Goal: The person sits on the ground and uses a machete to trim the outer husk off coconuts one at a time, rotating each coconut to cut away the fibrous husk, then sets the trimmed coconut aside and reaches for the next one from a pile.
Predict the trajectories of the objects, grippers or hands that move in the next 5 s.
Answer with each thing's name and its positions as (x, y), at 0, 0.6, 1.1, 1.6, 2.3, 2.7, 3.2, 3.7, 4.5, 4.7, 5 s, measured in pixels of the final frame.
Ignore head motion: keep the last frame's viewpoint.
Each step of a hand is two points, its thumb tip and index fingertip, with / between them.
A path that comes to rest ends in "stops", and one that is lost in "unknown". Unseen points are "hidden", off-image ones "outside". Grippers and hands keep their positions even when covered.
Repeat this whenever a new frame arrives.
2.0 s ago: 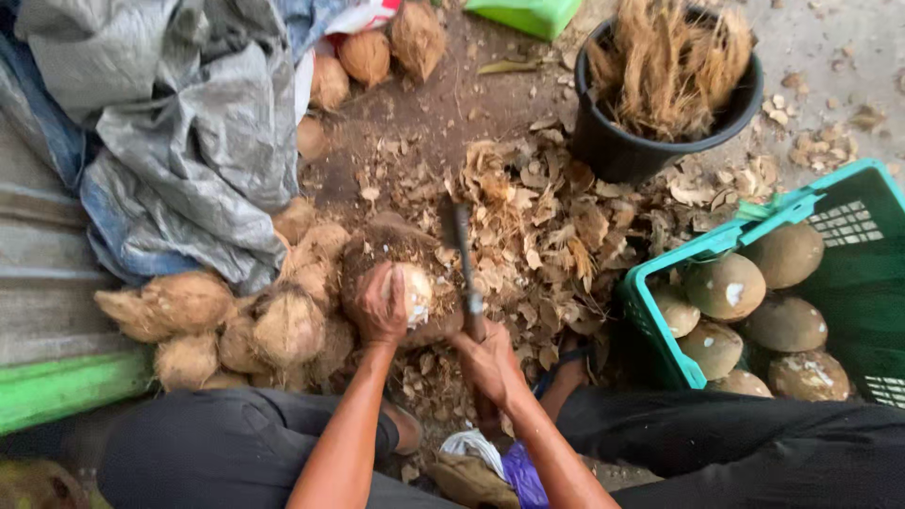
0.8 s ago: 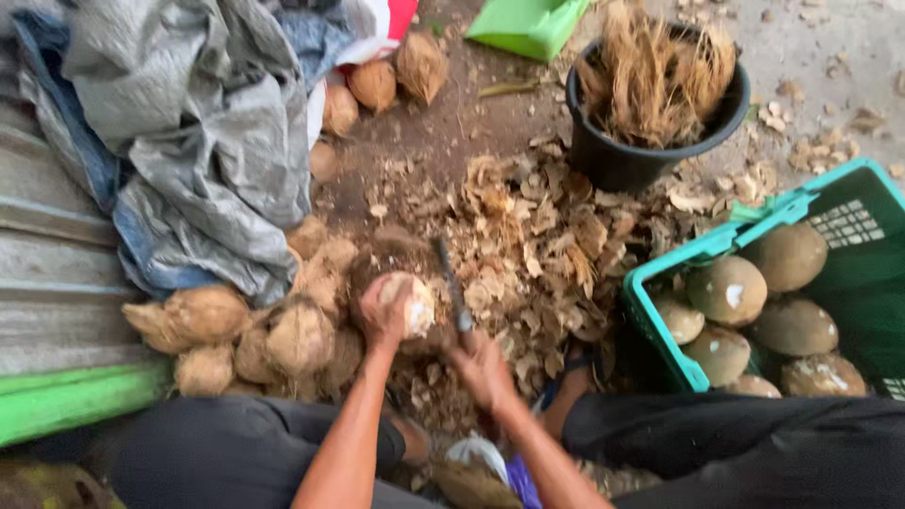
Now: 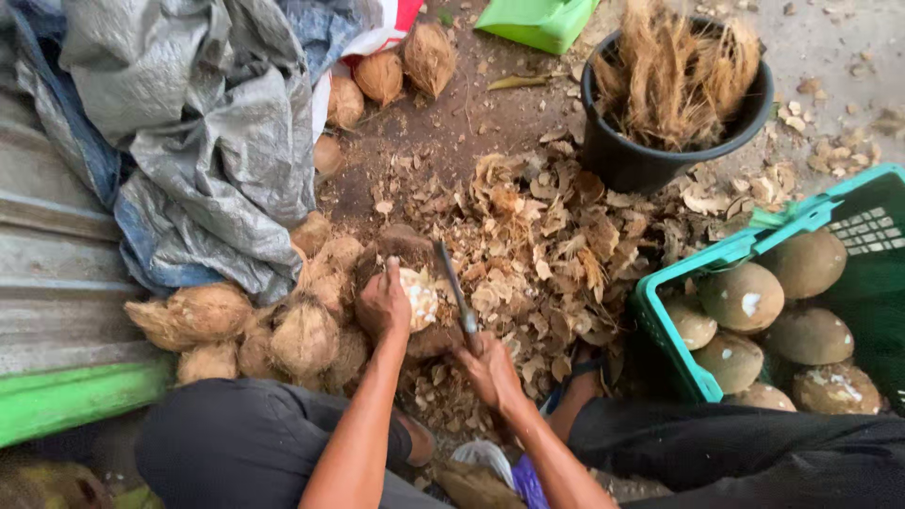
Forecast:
machete with wooden handle: (464, 311) (465, 305) (462, 305) (473, 303) (478, 295) (498, 284) (448, 309) (463, 311) (462, 312) (468, 302) (453, 315)
left hand: (389, 264)/(397, 293) (393, 263)/(397, 276) (399, 264)/(400, 275) (400, 266)/(405, 274) (434, 296)/(394, 278) (401, 266)/(393, 267) (397, 263)/(402, 271) (410, 271)/(405, 269) stops
right hand: (456, 348)/(471, 358) (457, 344)/(474, 358) (459, 347)/(477, 364) (467, 343)/(475, 348) (471, 328)/(480, 333) (482, 318)/(501, 334) (450, 337)/(469, 351) (458, 345)/(474, 359) (454, 342)/(467, 355) (458, 338)/(472, 351) (452, 345)/(468, 359)

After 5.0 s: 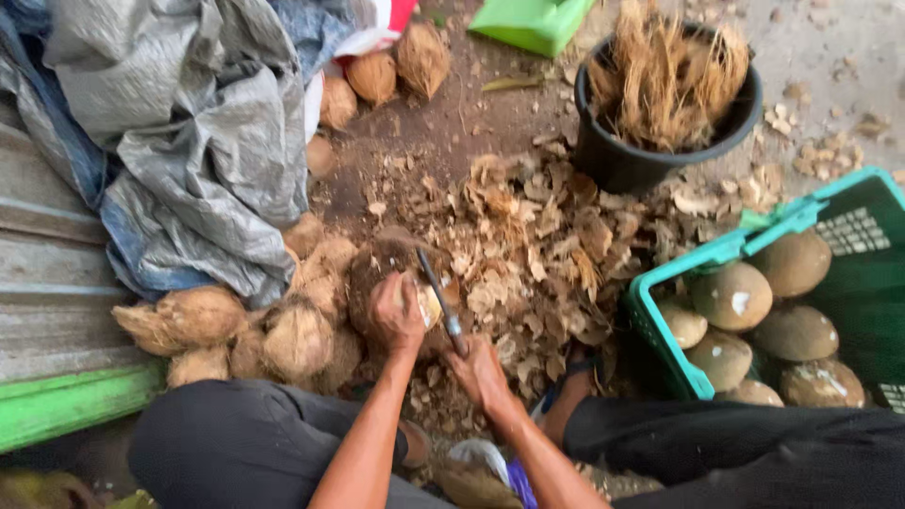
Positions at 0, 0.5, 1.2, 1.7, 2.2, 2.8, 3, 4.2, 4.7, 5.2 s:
machete with wooden handle: (448, 317) (453, 317) (455, 314) (445, 316) (459, 306) (443, 319) (428, 332) (449, 316) (451, 315) (457, 303)
pale trimmed coconut: (414, 304) (411, 298) (410, 298) (407, 297) (399, 293) (409, 299) stops
left hand: (408, 276)/(398, 271) (404, 280)/(399, 271) (418, 282)/(393, 271) (401, 276)/(391, 272) (391, 265)/(392, 265) (385, 268)/(397, 281) (393, 280)/(396, 288) (399, 270)/(395, 271) stops
right hand: (447, 347)/(463, 361) (445, 350)/(455, 351) (450, 353)/(467, 364) (446, 358)/(455, 369) (454, 343)/(479, 353) (451, 347)/(466, 358) (448, 367)/(456, 365) (445, 350)/(457, 365) (443, 346)/(460, 359) (452, 341)/(470, 358)

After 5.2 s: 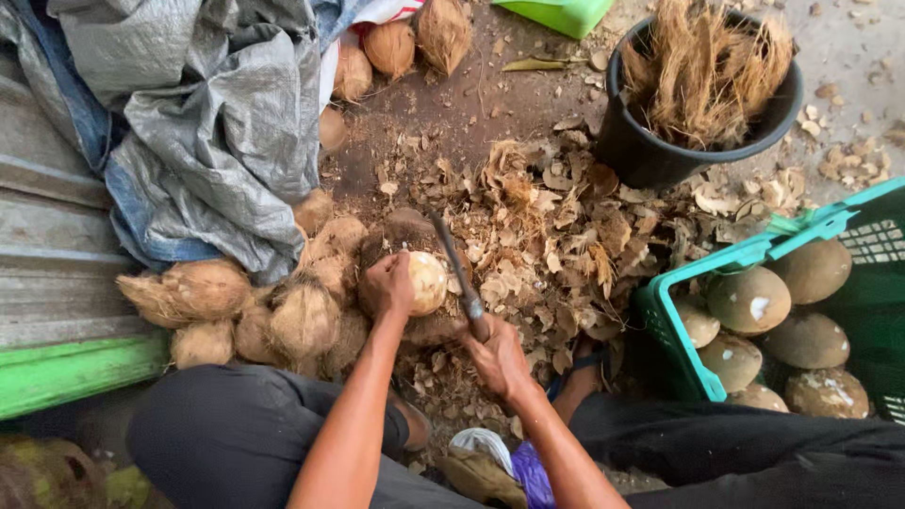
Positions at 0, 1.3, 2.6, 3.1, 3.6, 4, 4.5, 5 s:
machete with wooden handle: (468, 294) (468, 304) (475, 283) (445, 310) (455, 303) (459, 294) (477, 283) (459, 288)
pale trimmed coconut: (419, 283) (418, 286) (396, 289) (416, 282) (415, 287) (417, 287) (401, 294) (380, 281)
left hand: (404, 250)/(403, 265) (411, 255)/(407, 252) (373, 262)/(384, 262) (403, 249)/(403, 267) (396, 257)/(401, 275) (400, 257)/(403, 267) (417, 283)/(399, 248) (383, 255)/(369, 251)

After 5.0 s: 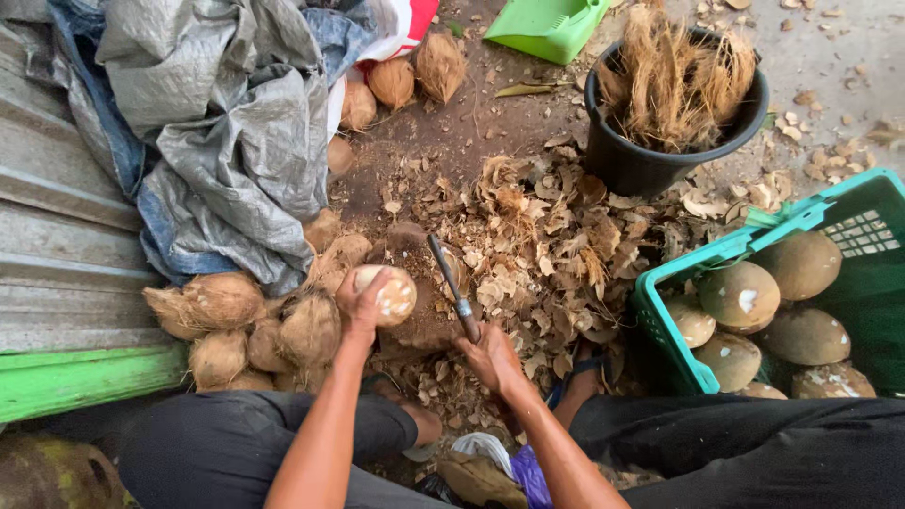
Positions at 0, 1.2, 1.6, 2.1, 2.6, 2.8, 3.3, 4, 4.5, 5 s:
machete with wooden handle: (460, 300) (462, 303) (458, 308) (452, 319) (462, 313) (466, 304) (472, 292) (450, 306) (439, 314) (452, 315)
pale trimmed coconut: (385, 296) (416, 299) (418, 298) (418, 299) (415, 299) (414, 298) (384, 300) (399, 299) stops
left hand: (386, 270)/(374, 267) (399, 272)/(402, 275) (399, 272)/(404, 273) (399, 279)/(408, 286) (399, 270)/(403, 279) (434, 287)/(406, 263) (360, 273)/(367, 282) (379, 273)/(383, 284) stops

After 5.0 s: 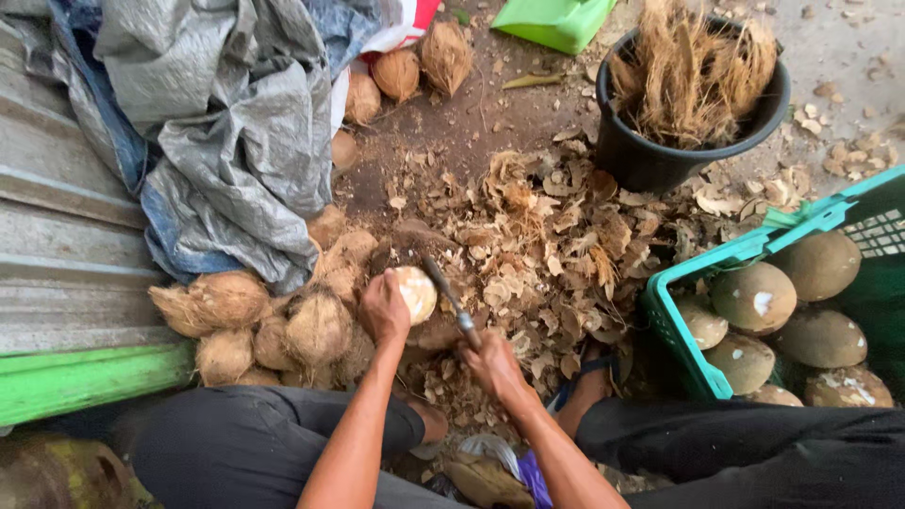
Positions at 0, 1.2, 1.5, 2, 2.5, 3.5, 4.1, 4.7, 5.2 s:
machete with wooden handle: (460, 314) (462, 307) (461, 310) (458, 305) (447, 323) (478, 312) (476, 301) (474, 286) (493, 267)
pale trimmed coconut: (409, 296) (413, 299) (413, 302) (420, 298) (427, 298) (460, 276) (829, 397) hidden hidden
left hand: (388, 271)/(392, 279) (397, 279)/(392, 273) (400, 283)/(397, 275) (438, 319)/(403, 268) (446, 316)/(425, 285) (479, 276)/(436, 243) (708, 294)/(679, 253) (444, 248)/(427, 239) (430, 255)/(407, 243)
right hand: (463, 342)/(469, 357) (472, 339)/(474, 348) (465, 344)/(474, 354) (470, 338)/(488, 347) (476, 354)/(478, 342) (474, 344)/(487, 346) (475, 335)/(489, 336) (470, 335)/(487, 321) (482, 322)/(493, 292)

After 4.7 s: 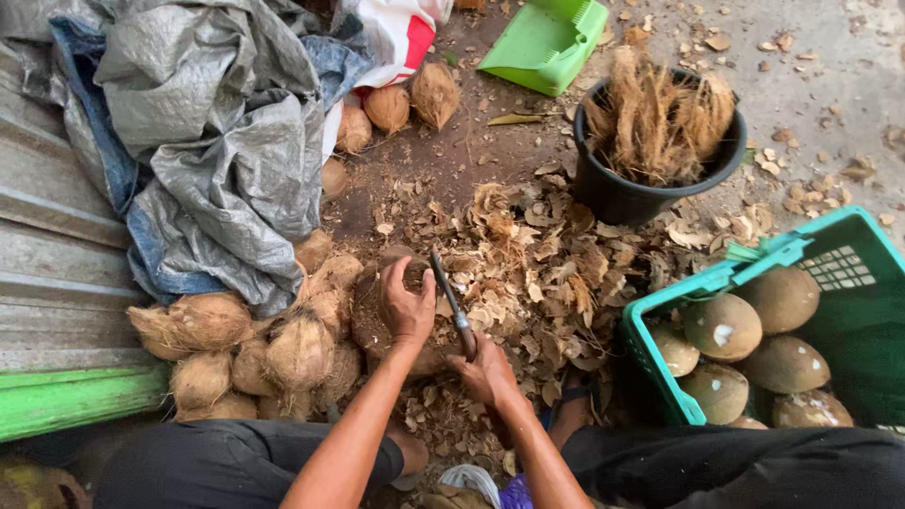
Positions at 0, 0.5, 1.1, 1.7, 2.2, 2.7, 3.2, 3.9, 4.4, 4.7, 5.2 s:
machete with wooden handle: (457, 312) (475, 294) (412, 120) (519, 191) (574, 288) (538, 274) (561, 296) (569, 288) (529, 316) (563, 327) (537, 313)
small round brown coconut: (332, 177) (332, 177) (332, 177) (332, 177) (336, 188) (375, 206) (348, 215) (406, 337) (402, 332) (395, 333) (414, 332)
left hand: (428, 275)/(411, 265) (415, 281)/(392, 268) (439, 307)/(402, 270) (398, 218)/(390, 210) (343, 222)/(328, 170) (396, 239)/(359, 201) (379, 238)/(332, 212) (441, 366)/(408, 297) (434, 353)/(388, 293) (425, 348)/(371, 295) (445, 361)/(401, 289)
right hand: (452, 361)/(469, 347) (463, 348)/(474, 319) (432, 156)/(422, 122) (564, 219)/(539, 187) (620, 304)/(599, 286) (575, 308)/(558, 273) (596, 330)/(578, 306) (603, 312)/(600, 295) (570, 366)/(558, 330) (615, 367)/(598, 341) (569, 345)/(561, 331)

